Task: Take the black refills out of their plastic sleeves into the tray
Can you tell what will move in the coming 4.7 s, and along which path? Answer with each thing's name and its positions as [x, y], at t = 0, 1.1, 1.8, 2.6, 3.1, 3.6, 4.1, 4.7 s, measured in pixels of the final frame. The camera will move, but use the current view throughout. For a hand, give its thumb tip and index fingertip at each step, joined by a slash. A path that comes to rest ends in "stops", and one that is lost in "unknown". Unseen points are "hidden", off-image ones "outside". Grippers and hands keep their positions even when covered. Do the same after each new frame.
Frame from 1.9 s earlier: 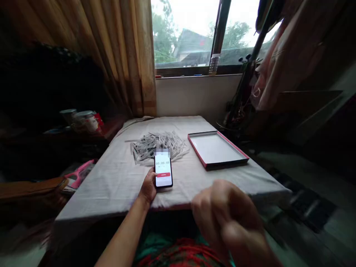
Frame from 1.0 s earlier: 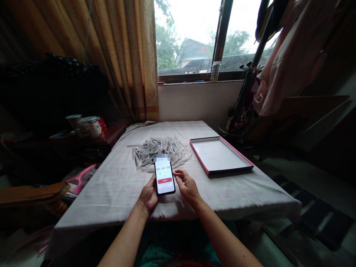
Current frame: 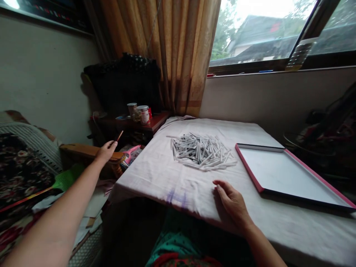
smartphone: [118, 138] [153, 154] [136, 151] [119, 149] [114, 152] stops
translucent plastic pen sleeve: hidden hidden hidden hidden hidden [209, 158] [185, 147] [181, 145]
left hand: [117, 143]/[116, 142] [146, 148]/[157, 145] unknown
right hand: [217, 186]/[213, 183] [215, 187]/[212, 186] [214, 189]/[211, 187] [218, 181]/[212, 181] [225, 172]/[220, 171] [216, 157]/[214, 158] [210, 154]/[207, 155] [191, 154]/[190, 157]

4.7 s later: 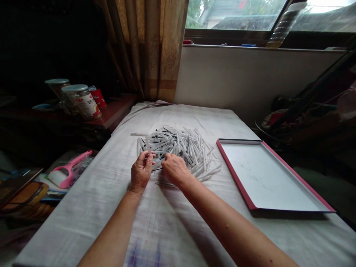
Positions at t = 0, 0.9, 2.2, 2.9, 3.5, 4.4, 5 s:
translucent plastic pen sleeve: [150, 156] [170, 167] [166, 158] [175, 169] [184, 172] stops
small black pen tip: hidden hidden hidden [190, 173] [196, 170] [194, 172] [197, 173]
left hand: [151, 155]/[153, 154] [170, 168]/[172, 166] [167, 164]/[167, 162] [174, 172]/[176, 169] [176, 175]/[180, 171] stops
right hand: [166, 166]/[164, 168] [225, 160]/[217, 164] [179, 177]/[177, 179] [190, 175]/[188, 173] [197, 172]/[195, 168] [196, 172]/[192, 171] [199, 171]/[197, 172]

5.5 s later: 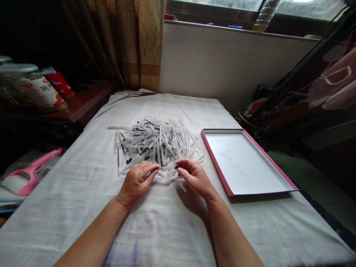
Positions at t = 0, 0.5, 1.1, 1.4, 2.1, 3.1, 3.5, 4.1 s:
left hand: [157, 171]/[161, 167] [157, 172]/[161, 168] [158, 173]/[162, 169] [158, 173]/[162, 169] [159, 173]/[163, 169] [154, 167]/[153, 165] stops
right hand: [177, 168]/[175, 165] [177, 165]/[178, 175] [178, 166]/[179, 173] [178, 164]/[178, 172] [178, 165]/[180, 175] [184, 160]/[183, 165] [181, 161]/[181, 164] [179, 164]/[179, 162]

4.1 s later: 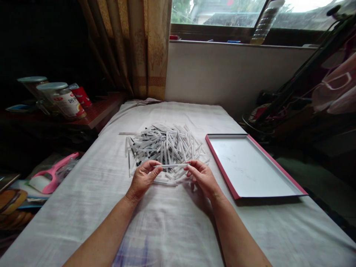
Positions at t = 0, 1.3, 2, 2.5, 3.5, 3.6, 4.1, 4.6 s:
translucent plastic pen sleeve: [172, 165] [236, 172] hidden hidden hidden hidden hidden hidden
translucent plastic pen sleeve: hidden hidden hidden hidden [202, 165] [204, 164] [170, 177] [145, 162]
left hand: [163, 168]/[161, 167] [164, 170]/[163, 168] [161, 169]/[161, 166] [158, 166]/[158, 165] [161, 173]/[164, 173] [161, 173]/[164, 173] [170, 179]/[171, 172] [148, 160]/[150, 157]
right hand: [186, 165]/[186, 164] [237, 170]/[234, 171] [231, 177]/[227, 178] [226, 169]/[224, 171] [204, 169]/[201, 161] [206, 169]/[206, 160] [185, 164]/[184, 162] [176, 158]/[179, 161]

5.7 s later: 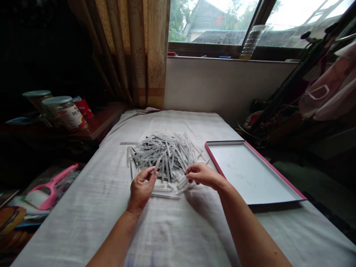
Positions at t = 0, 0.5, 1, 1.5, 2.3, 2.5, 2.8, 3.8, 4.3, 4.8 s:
translucent plastic pen sleeve: [155, 169] [164, 182] [175, 180] [175, 182] [139, 164] [141, 163] [141, 163] [162, 174] [163, 175] [164, 176]
left hand: [156, 173]/[156, 169] [165, 177]/[161, 175] [174, 185]/[175, 181] [172, 186]/[175, 182] [142, 165]/[142, 164] [142, 165]/[141, 163] [142, 165]/[142, 163] [162, 176]/[163, 171] [163, 177]/[165, 173] [165, 179]/[167, 175]
right hand: [188, 177]/[186, 179] [189, 172]/[189, 174] [191, 169]/[188, 170] [185, 176]/[182, 176] [169, 179]/[163, 178] [157, 176]/[158, 178] [159, 172]/[162, 174] [180, 176]/[181, 178] [177, 182]/[176, 182] [177, 179]/[176, 182]

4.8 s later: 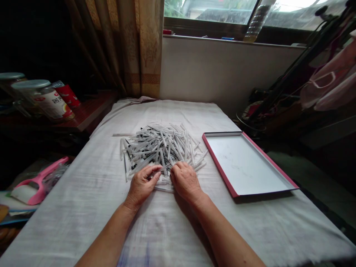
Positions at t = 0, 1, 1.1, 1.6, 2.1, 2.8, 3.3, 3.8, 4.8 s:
translucent plastic pen sleeve: [159, 169] [168, 172] [167, 172] [167, 173] [167, 174] [168, 175] stops
left hand: [160, 172]/[162, 168] [163, 176]/[165, 173] [163, 176]/[165, 173] [162, 176]/[165, 173] [163, 177]/[165, 174] stops
right hand: [172, 172]/[172, 174] [179, 171]/[176, 169] [179, 171]/[176, 169] [178, 172]/[176, 170] [177, 171]/[176, 175] [178, 171]/[179, 178] [178, 174]/[178, 176] [178, 173]/[180, 179] [177, 175]/[176, 178]

